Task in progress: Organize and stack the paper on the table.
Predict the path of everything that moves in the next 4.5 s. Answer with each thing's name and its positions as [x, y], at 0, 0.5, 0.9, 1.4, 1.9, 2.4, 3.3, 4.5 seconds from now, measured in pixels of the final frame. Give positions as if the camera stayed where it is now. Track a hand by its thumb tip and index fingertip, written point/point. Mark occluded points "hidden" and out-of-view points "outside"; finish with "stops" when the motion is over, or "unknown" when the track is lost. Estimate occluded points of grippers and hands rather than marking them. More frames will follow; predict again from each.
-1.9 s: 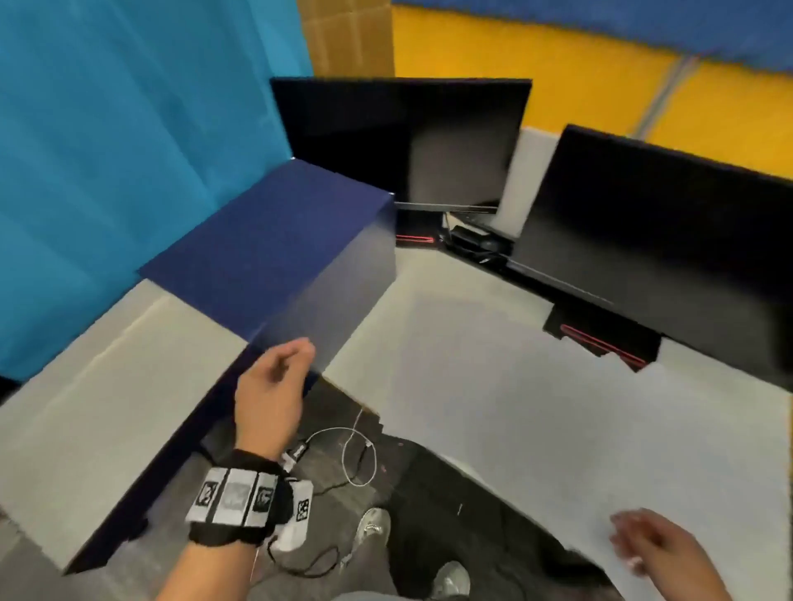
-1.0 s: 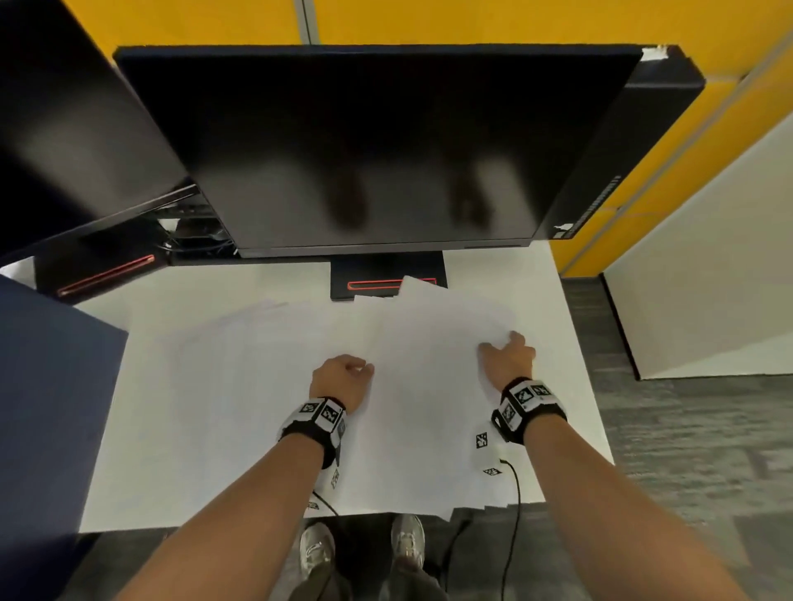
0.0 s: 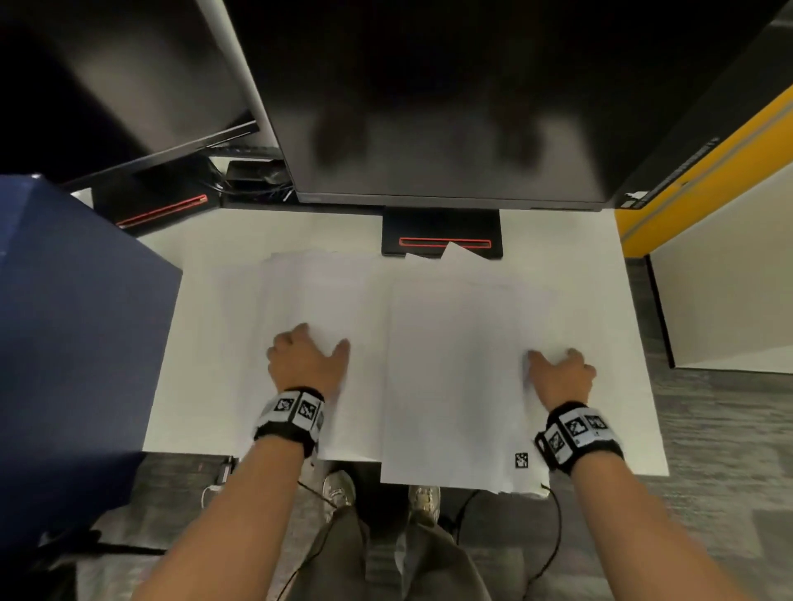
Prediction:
stack of white paper sheets: [415, 366] [403, 360] [392, 375] [373, 385] [372, 376] [314, 316] [381, 372] [319, 333]
left hand: [348, 343]/[308, 332] [354, 334]/[341, 334] [363, 394]/[350, 397] [288, 347]/[252, 338] [286, 330]/[272, 334] [252, 291]/[239, 286] [357, 360]/[351, 355] [234, 298]/[227, 295]
right hand: [529, 351]/[571, 353] [501, 327]/[538, 320] [497, 392]/[509, 384] [481, 360]/[528, 356] [454, 335]/[485, 317] [382, 310]/[383, 288] [456, 366]/[500, 358] [442, 297]/[420, 291]

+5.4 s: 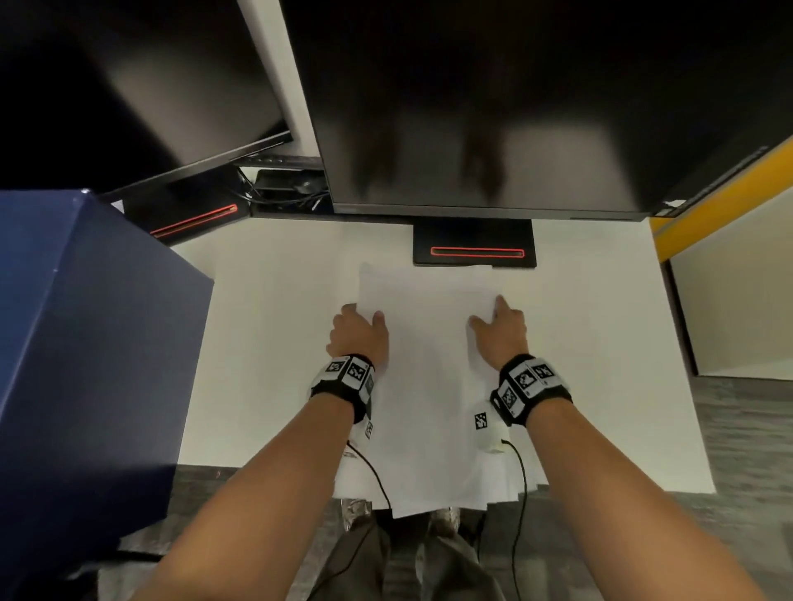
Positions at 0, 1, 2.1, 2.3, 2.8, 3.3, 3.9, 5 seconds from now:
stack of white paper sheets: [428, 384] [418, 388] [421, 387] [423, 397] [419, 404] [447, 267] [441, 264] [444, 289]
left hand: [376, 311]/[352, 307] [352, 404]/[344, 402] [393, 351]/[346, 342] [390, 357]/[347, 349] [391, 370]/[375, 367] [375, 285]/[369, 263] [372, 280]/[358, 258] [350, 216]/[337, 202]
right hand: [473, 316]/[500, 301] [492, 421]/[500, 416] [444, 366]/[498, 354] [454, 372]/[486, 359] [450, 376]/[481, 349] [492, 312]/[515, 282] [504, 285]/[522, 259] [536, 218]/[554, 208]

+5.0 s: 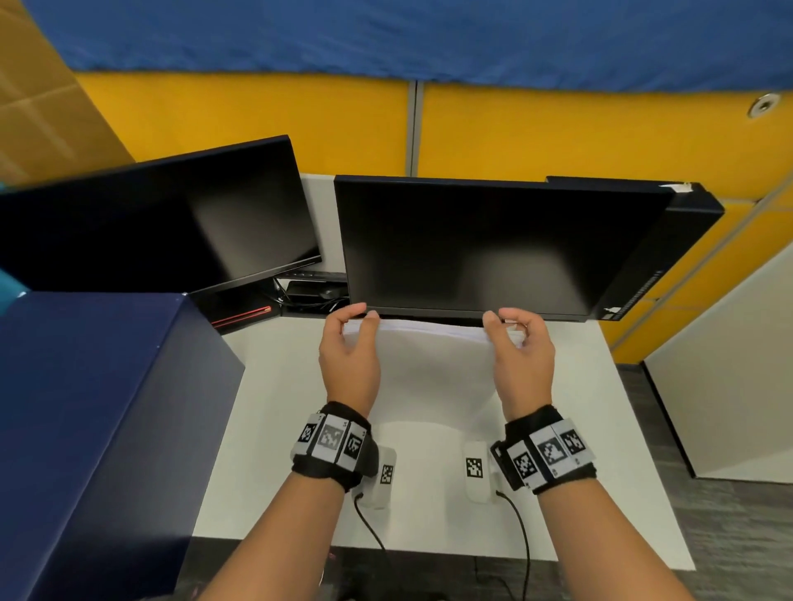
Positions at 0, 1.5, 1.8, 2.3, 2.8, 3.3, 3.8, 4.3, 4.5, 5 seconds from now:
stack of white paper sheets: [434, 359] [433, 370] [432, 369] [416, 373] [416, 374] [425, 379] [426, 376] [421, 387] [423, 389] [413, 372]
left hand: [373, 311]/[365, 303] [370, 322]/[369, 321] [398, 363]/[373, 329] [408, 349]/[396, 351] [337, 362]/[329, 347] [364, 393]/[355, 385] [351, 380]/[342, 375] [335, 361]/[341, 374] [344, 367]/[340, 367] [434, 339]/[416, 338]
right hand: [489, 314]/[501, 308] [486, 334]/[483, 346] [463, 369]/[480, 339] [427, 348]/[438, 351] [484, 388]/[491, 368] [486, 404]/[491, 395] [498, 387]/[507, 381] [503, 366]/[502, 384] [516, 364]/[507, 384] [435, 371]/[440, 365]

